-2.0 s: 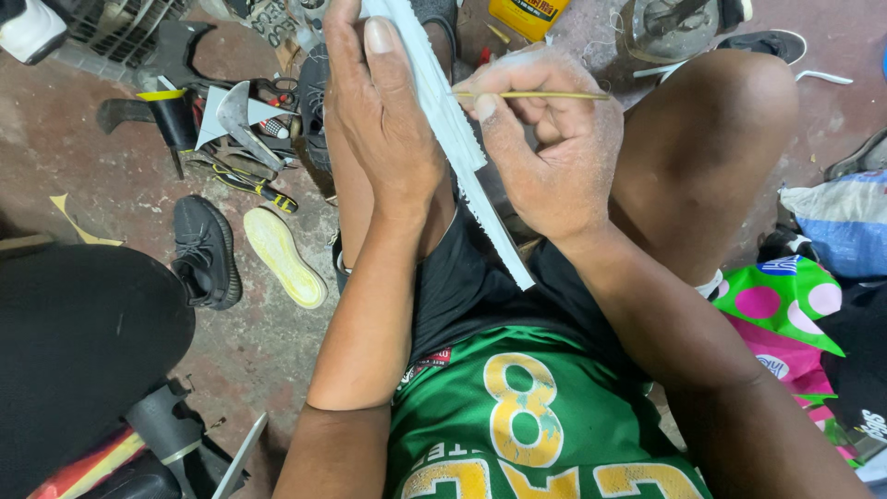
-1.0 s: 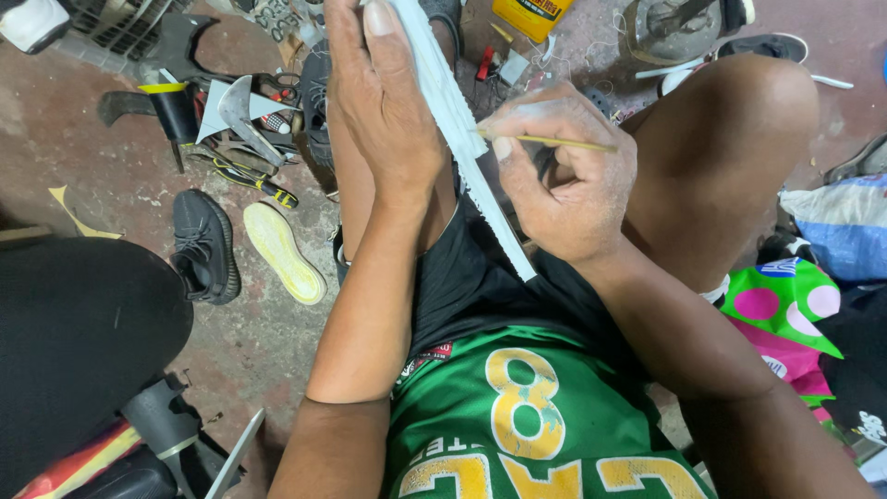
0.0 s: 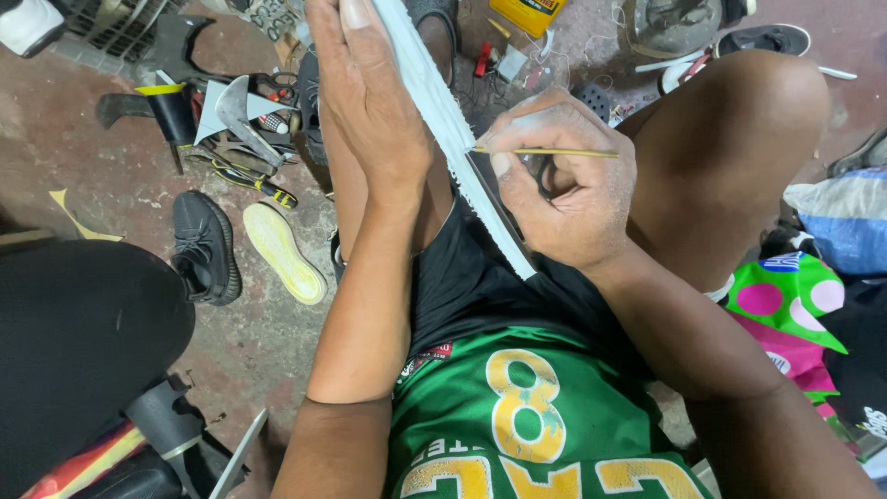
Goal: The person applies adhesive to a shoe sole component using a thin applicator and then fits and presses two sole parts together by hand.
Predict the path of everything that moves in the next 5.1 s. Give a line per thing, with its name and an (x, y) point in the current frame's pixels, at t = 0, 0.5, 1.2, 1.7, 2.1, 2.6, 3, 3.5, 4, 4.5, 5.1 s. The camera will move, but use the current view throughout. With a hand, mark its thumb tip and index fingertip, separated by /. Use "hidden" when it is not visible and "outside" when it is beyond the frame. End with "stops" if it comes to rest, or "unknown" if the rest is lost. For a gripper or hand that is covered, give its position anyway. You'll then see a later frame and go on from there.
thin wooden applicator stick: (546, 151) (547, 144) (553, 160) (543, 159) (538, 141) (533, 121) (529, 99) (518, 55) (522, 67) (530, 107) (535, 149)
left hand: (355, 22)/outside (364, 26)/outside (364, 25)/outside (359, 28)/outside (357, 23)/outside (359, 32)/outside (362, 40)/outside (364, 44)/(365, 2) (369, 43)/(372, 11) (365, 37)/(369, 2) (356, 42)/outside
right hand: (498, 153)/(495, 143) (498, 147)/(497, 142) (502, 158)/(501, 151) (492, 156)/(494, 146) (489, 144)/(488, 132) (483, 124)/(485, 120) (474, 104)/(477, 99) (462, 60)/(467, 39) (468, 72)/(462, 61) (475, 108)/(476, 105) (485, 150)/(486, 141)

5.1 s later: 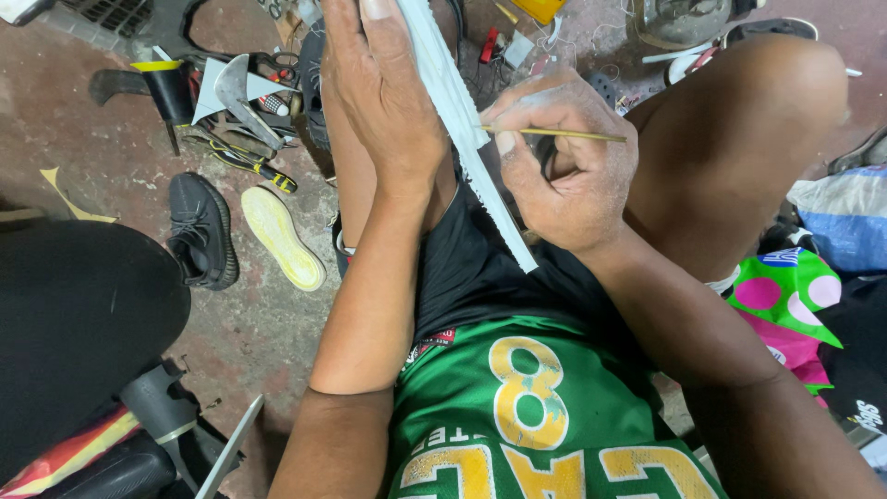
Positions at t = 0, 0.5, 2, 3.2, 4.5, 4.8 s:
white foam shoe sole: (449, 100) (430, 114) (427, 57) (436, 72) outside outside
thin wooden applicator stick: (554, 132) (618, 115) hidden hidden hidden hidden
black star-tread sole piece with cream grid inside: hidden hidden hidden (303, 156) (348, 221) (353, 223)
left hand: (377, 13)/outside (303, 28)/outside (202, 21)/outside (384, 203)/(407, 205) (375, 219)/(348, 246) (380, 224)/(352, 244)
right hand: (502, 132)/(505, 122) (585, 112)/(569, 96) (491, 191)/(479, 180) (516, 160)/(499, 129) (713, 9)/(689, 36) (676, 8)/(661, 29)

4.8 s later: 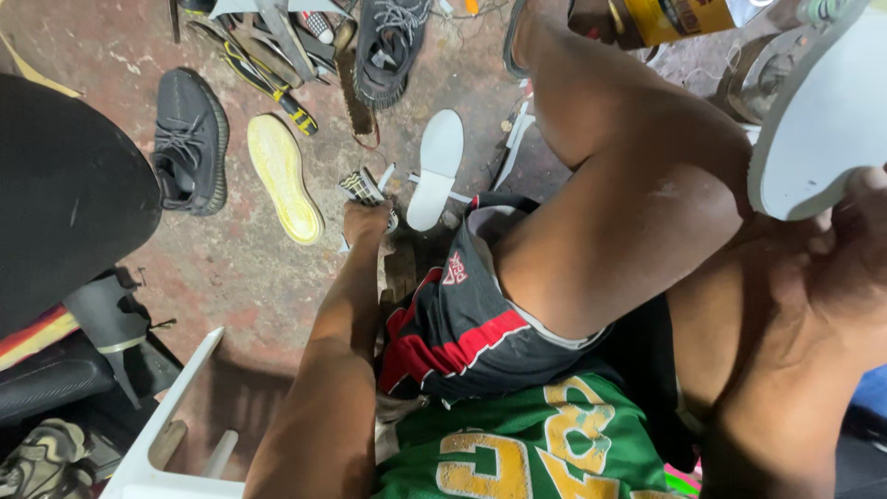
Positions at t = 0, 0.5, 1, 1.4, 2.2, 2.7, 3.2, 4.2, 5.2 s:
white foam shoe sole: (829, 118) (865, 57) (829, 33) (750, 148) (737, 197) (722, 149) (709, 187) (752, 160) (694, 247)
black star-tread sole piece with cream grid inside: (364, 190) (351, 167) (732, 82) outside (857, 70) (839, 59) (805, 126) outside (779, 78)
left hand: (392, 200)/(353, 209) (352, 188)/(358, 164) (576, 189)/outside outside outside outside outside outside outside
right hand: (862, 181)/(832, 190) (852, 183)/(848, 156) (807, 202)/(816, 168) (788, 220)/(771, 190) (796, 226)/(763, 191) (797, 245)/(769, 204) outside (813, 128)/outside outside

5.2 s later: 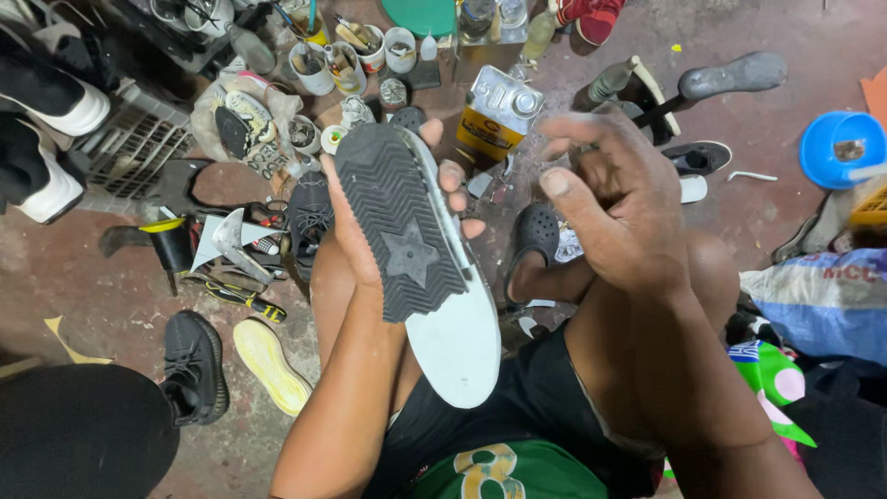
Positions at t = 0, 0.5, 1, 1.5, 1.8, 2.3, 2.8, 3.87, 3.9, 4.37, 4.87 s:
white foam shoe sole: (446, 312) (449, 304) (460, 278) (448, 283) (450, 283) (436, 294) (442, 308) (462, 312) (463, 312) (463, 312) (460, 319)
black star-tread sole piece with cream grid inside: (398, 222) (421, 200) (429, 205) (426, 205) (432, 207) (407, 210) (415, 221) (456, 227) (457, 227) (457, 231) (461, 236)
left hand: (319, 153)/(436, 124) (347, 144)/(439, 142) (338, 157)/(421, 153) (343, 153)/(432, 161) (346, 154)/(434, 166) (334, 156)/(428, 156) (337, 155)/(434, 157) (392, 166)/(460, 170) (393, 166)/(460, 170) (399, 163)/(467, 169) (399, 164)/(469, 171)
right hand: (551, 176)/(552, 133) (499, 220)/(489, 192) (463, 250)/(448, 209) (481, 251)/(464, 226) (487, 255)/(472, 214) (519, 196)/(505, 187) (503, 205)/(494, 197) (466, 216)/(462, 185) (466, 215)/(463, 184) (466, 225)/(460, 177) (463, 234)/(456, 175)

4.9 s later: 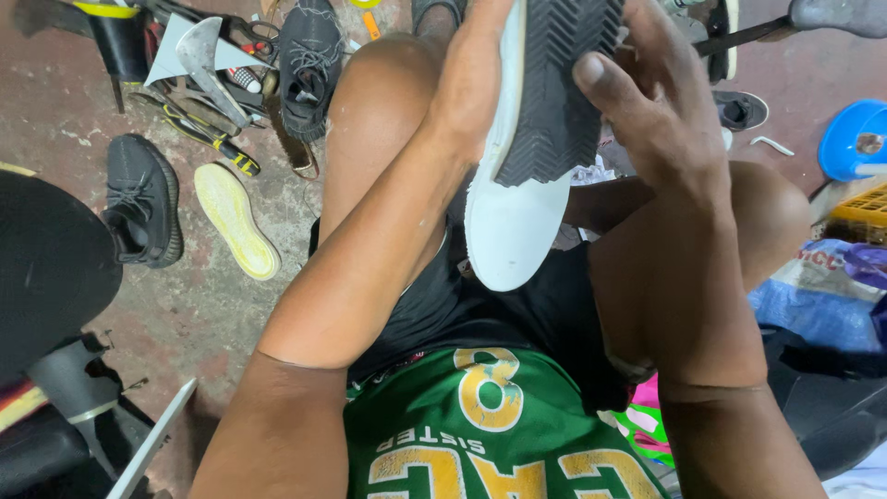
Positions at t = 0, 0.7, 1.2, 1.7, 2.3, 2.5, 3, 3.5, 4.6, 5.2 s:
white foam shoe sole: (513, 194) (513, 179) (530, 148) (533, 145) (532, 141) (528, 137) (503, 115) (522, 106) (498, 53) (553, 125)
black star-tread sole piece with cream grid inside: (554, 86) (534, 69) (546, 72) (567, 71) (563, 53) (561, 51) outside outside outside (530, 11)
left hand: outside/(585, 2) outside outside outside/(540, 16) outside outside outside outside outside outside
right hand: (583, 70)/outside (561, 29)/(576, 34) (573, 33)/(581, 41) (583, 52)/(581, 38) (548, 37)/(609, 16) (548, 38)/(609, 12) (561, 77)/(544, 62) (598, 130)/(567, 109) (531, 54)/(502, 21) (592, 43)/(523, 47)

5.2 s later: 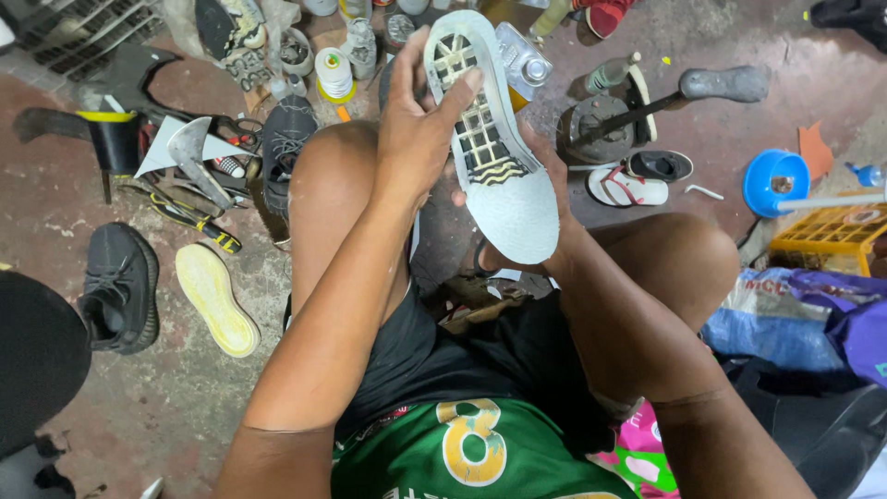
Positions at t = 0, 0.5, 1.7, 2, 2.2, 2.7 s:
white foam shoe sole: (502, 187) (499, 189) (508, 202) stops
black star-tread sole piece with cream grid inside: (471, 100) (462, 97) (490, 117) (501, 127) (497, 127) (492, 108)
left hand: (466, 77)/(428, 28) (430, 51)/(417, 12) (459, 49)/(447, 43) (469, 64)/(465, 70) (466, 61)/(462, 73) (477, 37)/outside
right hand: (524, 122)/(469, 127) (518, 102)/(440, 114) (533, 111)/(463, 108) (540, 115)/(466, 117) (537, 112)/(470, 126) (546, 110)/(463, 125)

